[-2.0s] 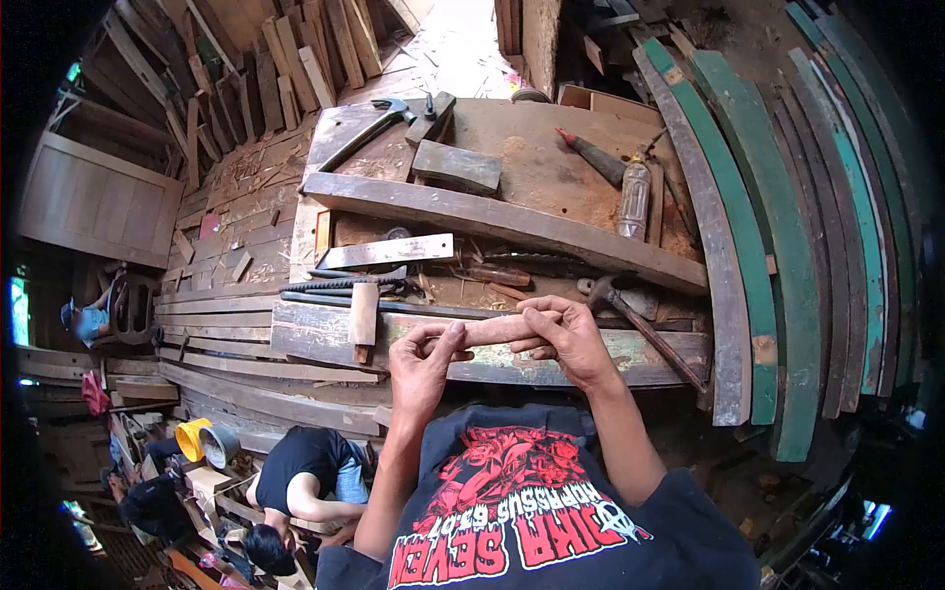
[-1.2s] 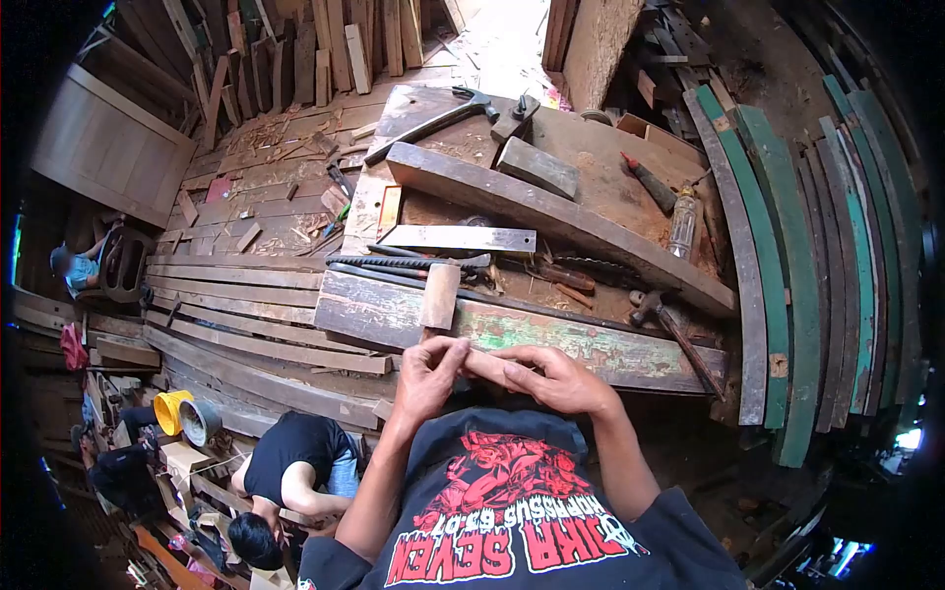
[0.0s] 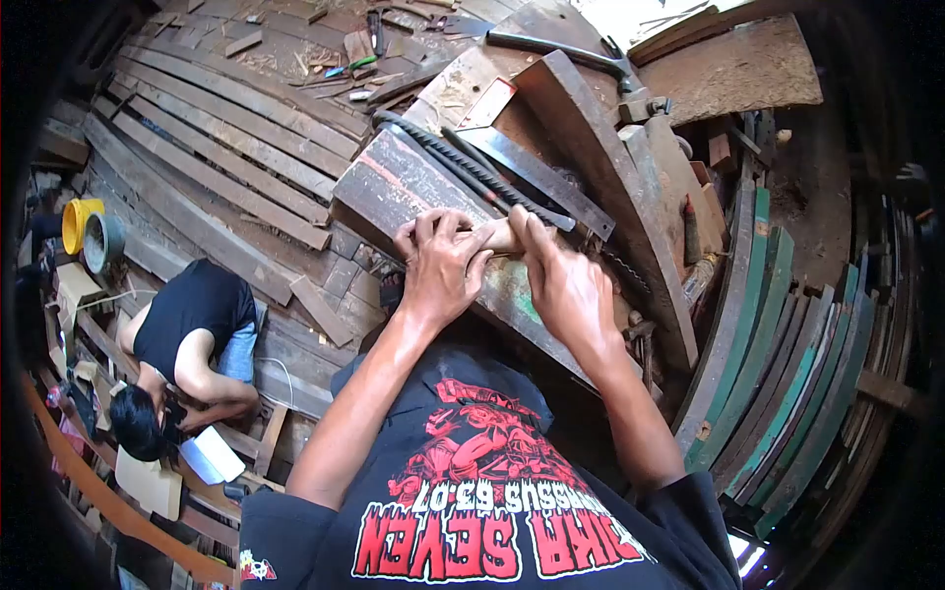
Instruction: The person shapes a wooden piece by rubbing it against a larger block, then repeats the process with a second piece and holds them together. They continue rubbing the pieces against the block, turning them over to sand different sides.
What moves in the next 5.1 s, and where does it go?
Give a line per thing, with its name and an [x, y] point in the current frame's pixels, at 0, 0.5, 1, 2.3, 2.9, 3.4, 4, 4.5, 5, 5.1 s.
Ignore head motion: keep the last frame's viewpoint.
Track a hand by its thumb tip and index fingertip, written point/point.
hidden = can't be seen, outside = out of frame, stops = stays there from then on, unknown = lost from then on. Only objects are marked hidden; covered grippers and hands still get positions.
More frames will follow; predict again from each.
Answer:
tapered rounded wooden peg: [534, 251] [516, 220] [530, 252] [533, 242] [535, 251] [534, 257] [530, 258] [531, 260] [532, 255] [532, 250]
right hand: [532, 250]/[527, 214] [519, 226]/[513, 191] [531, 267]/[522, 224] [531, 250]/[532, 212] [536, 263]/[529, 221] [534, 279]/[531, 232] [524, 273]/[521, 226] [544, 278]/[520, 229] [547, 278]/[527, 228] [544, 273]/[526, 223]

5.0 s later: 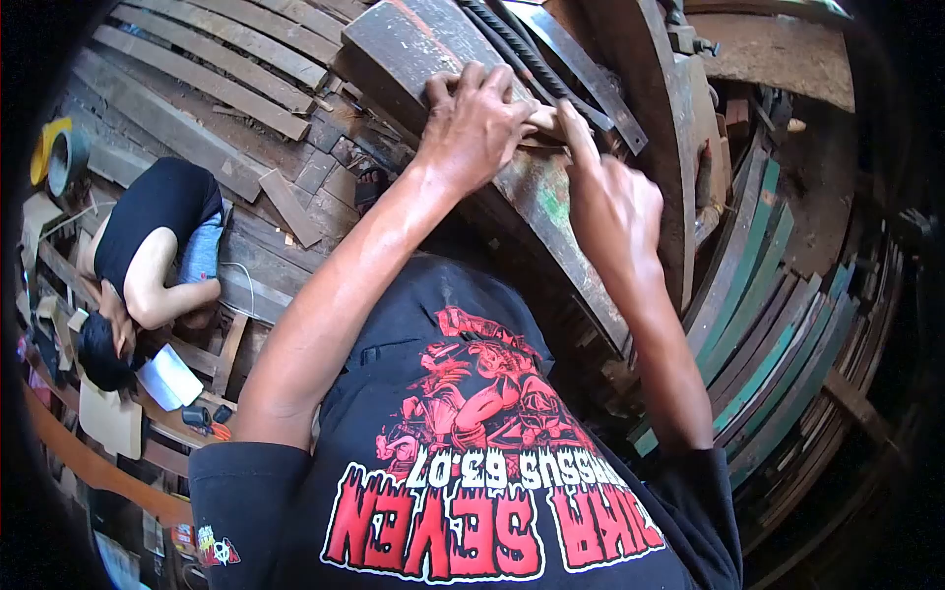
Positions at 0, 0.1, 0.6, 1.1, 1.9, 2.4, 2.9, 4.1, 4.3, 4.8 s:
tapered rounded wooden peg: [580, 140] [580, 135] [587, 141] [592, 147] [591, 133] [592, 129] [590, 123] [661, 273] [663, 276] [686, 266]
sandpaper-wrapped wooden block: [533, 119] [534, 117] [536, 119] [538, 119] [540, 121] [544, 123] [544, 122] [562, 124] stops
left hand: [520, 124]/[535, 109] [522, 124]/[538, 109] [522, 122]/[533, 104] [523, 122]/[534, 102] [532, 124]/[533, 110] [536, 125]/[544, 108] [535, 128]/[539, 112] [584, 167]/[595, 132] [653, 243]/[654, 207] [682, 244]/[678, 219]
right hand: [593, 170]/[580, 109] [588, 164]/[579, 104] [583, 159]/[570, 107] [599, 166]/[580, 113] [596, 160]/[579, 95] [601, 154]/[583, 99] [594, 138]/[571, 86] [673, 301]/[648, 271] [673, 296]/[649, 278] [708, 284]/[682, 269]

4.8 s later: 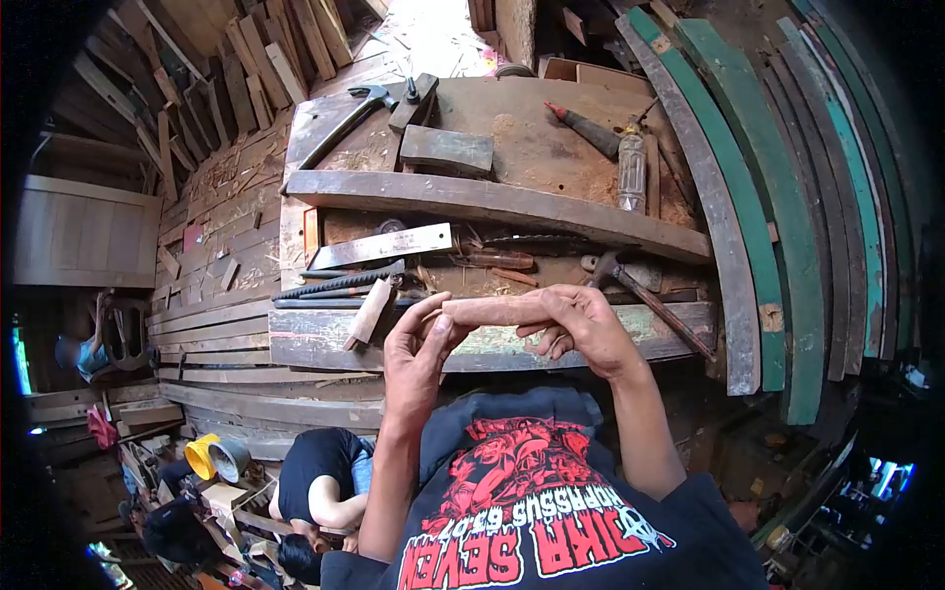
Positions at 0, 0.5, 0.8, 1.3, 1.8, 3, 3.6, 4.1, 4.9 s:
tapered rounded wooden peg: [499, 310] [508, 285] [515, 293] [506, 306] [481, 300] [352, 308] [350, 297] [361, 329] [366, 296]
sandpaper-wrapped wooden block: [369, 313] [369, 313] [369, 313] [369, 313] [369, 313] [356, 328] [365, 320] stops
left hand: [445, 318]/[446, 292] [447, 297]/[450, 282] [472, 308]/[472, 293] [517, 316]/[512, 322] [443, 311]/[473, 307] [356, 331]/[349, 320] [360, 330]/[353, 317] [358, 330]/[353, 318] [357, 321]/[353, 311]
right hand: [544, 293]/[522, 305] [562, 264]/[548, 267] [565, 265]/[551, 267] [529, 283]/[519, 279] [473, 318]/[472, 299] [366, 313]/[340, 291] [361, 308]/[346, 284] [368, 337]/[351, 313] [373, 307]/[365, 280]

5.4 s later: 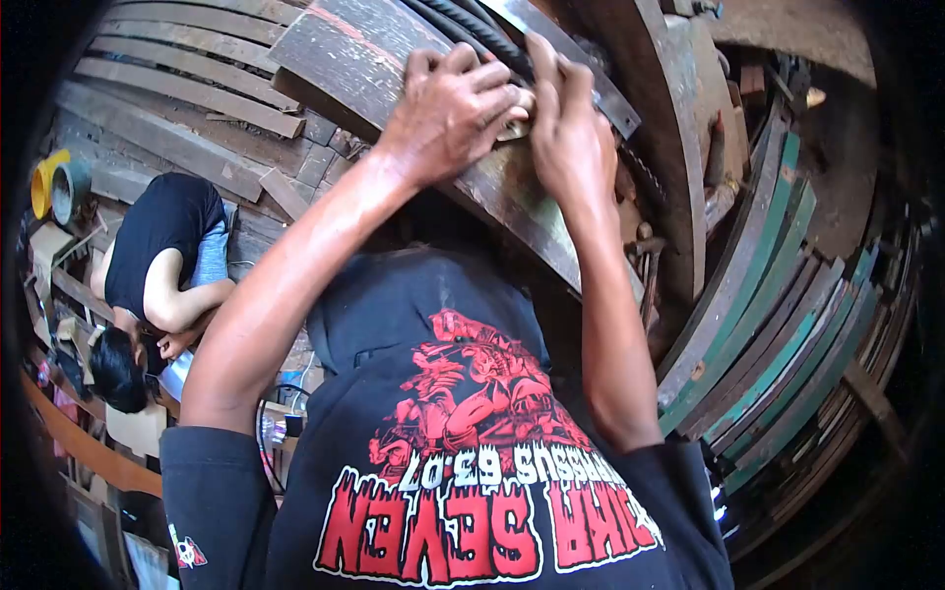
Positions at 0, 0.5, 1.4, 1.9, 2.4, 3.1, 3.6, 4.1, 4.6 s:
tapered rounded wooden peg: [546, 81] [543, 93] [550, 85] [551, 115] [555, 127] [631, 193] [557, 213] [505, 258] [493, 244]
sandpaper-wrapped wooden block: [509, 109] [509, 105] [515, 106] [515, 110] [520, 118] [535, 110] [556, 115] stops
left hand: [514, 114]/[520, 97] [514, 107]/[515, 90] [519, 109]/[508, 98] [516, 108]/[509, 99] [526, 112]/[524, 102] [526, 115]/[537, 79] [542, 140]/[558, 130] [494, 105]/[527, 138] [386, 167]/[444, 155]
right hand: [550, 97]/[561, 63] [540, 111]/[561, 87] [547, 91]/[567, 74] [552, 132]/[562, 108] [551, 133]/[572, 103] [704, 208]/[626, 164] [595, 228]/[518, 231] [540, 247]/[459, 280] [600, 219]/[515, 206]

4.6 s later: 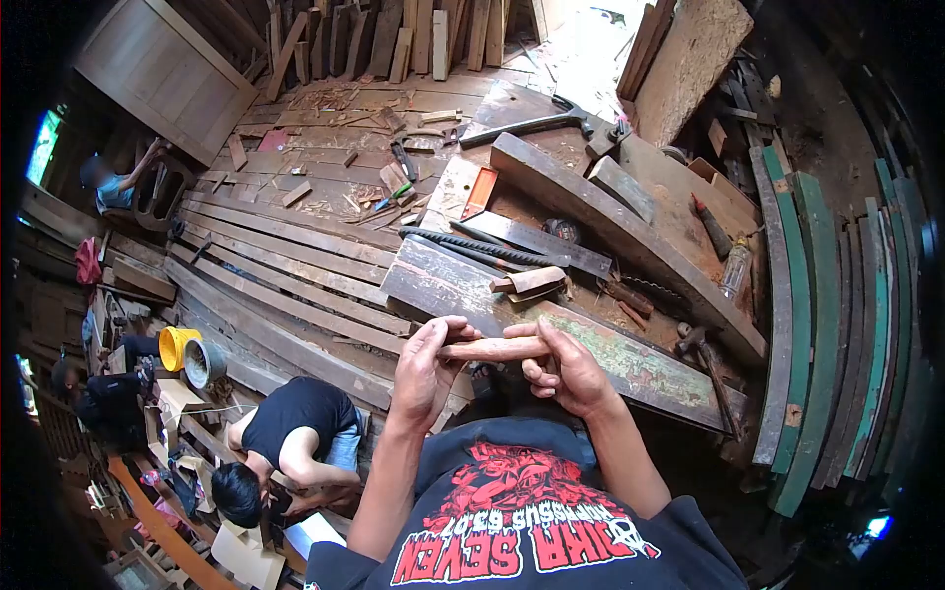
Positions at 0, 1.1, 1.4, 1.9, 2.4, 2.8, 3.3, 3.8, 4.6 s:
tapered rounded wooden peg: [496, 350] [534, 337] [532, 342] [523, 344] [513, 334] [512, 332] [510, 337] [516, 334] [507, 319]
left hand: [437, 323]/[462, 315] [517, 370]/[518, 339] [517, 365]/[518, 343] [507, 352]/[515, 342] [496, 341]/[503, 331] [499, 347]/[505, 334] [445, 315]/[448, 293] [520, 340]/[519, 305] [499, 333]/[485, 306]
right hand: [545, 318]/[506, 331] [568, 296]/[528, 303] [556, 302]/[523, 306] [537, 320]/[525, 334] [529, 323]/[510, 338] [529, 327]/[510, 341] [524, 330]/[502, 328] [528, 329]/[511, 342] [581, 311]/[560, 314]

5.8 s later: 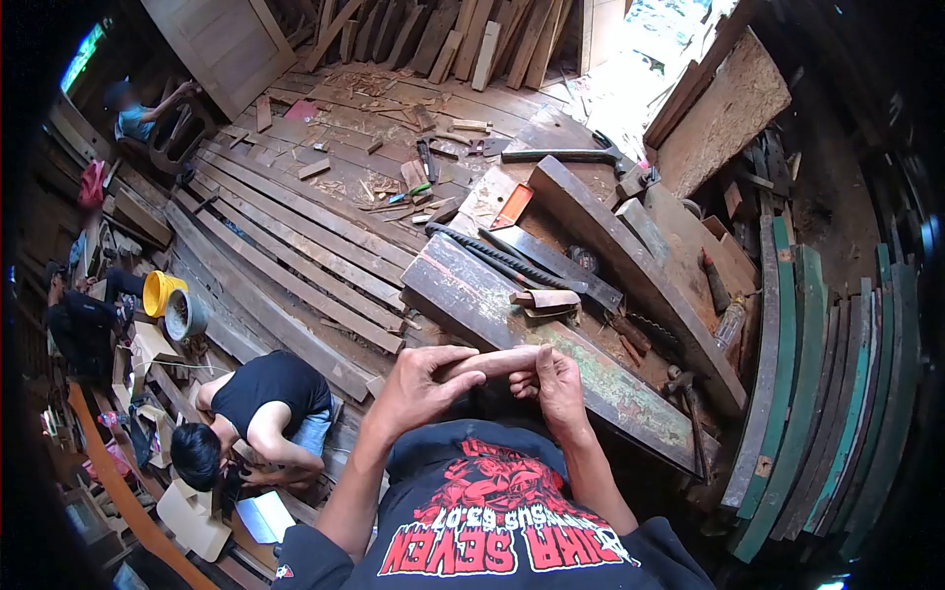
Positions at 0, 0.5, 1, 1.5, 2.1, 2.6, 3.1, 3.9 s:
tapered rounded wooden peg: [495, 363] [508, 368] [488, 377] [485, 367] [470, 390] [486, 373] [575, 340] [586, 330]
sandpaper-wrapped wooden block: [549, 302] [549, 302] [549, 302] [549, 302] [549, 302] [549, 302] [553, 302] [514, 323]
left hand: [481, 378]/[476, 356] [506, 367]/[498, 388] [474, 342]/[499, 380] [485, 353]/[498, 342] [411, 295]/[431, 321] [476, 346]/[482, 352] [538, 299]/[533, 277] [497, 338]/[500, 311]
right hand: [543, 346]/[514, 350] [541, 349]/[511, 342] [490, 390]/[497, 346] [494, 377]/[491, 360] [475, 396]/[479, 393] [487, 381]/[483, 374] [583, 335]/[570, 339] [602, 322]/[584, 312]

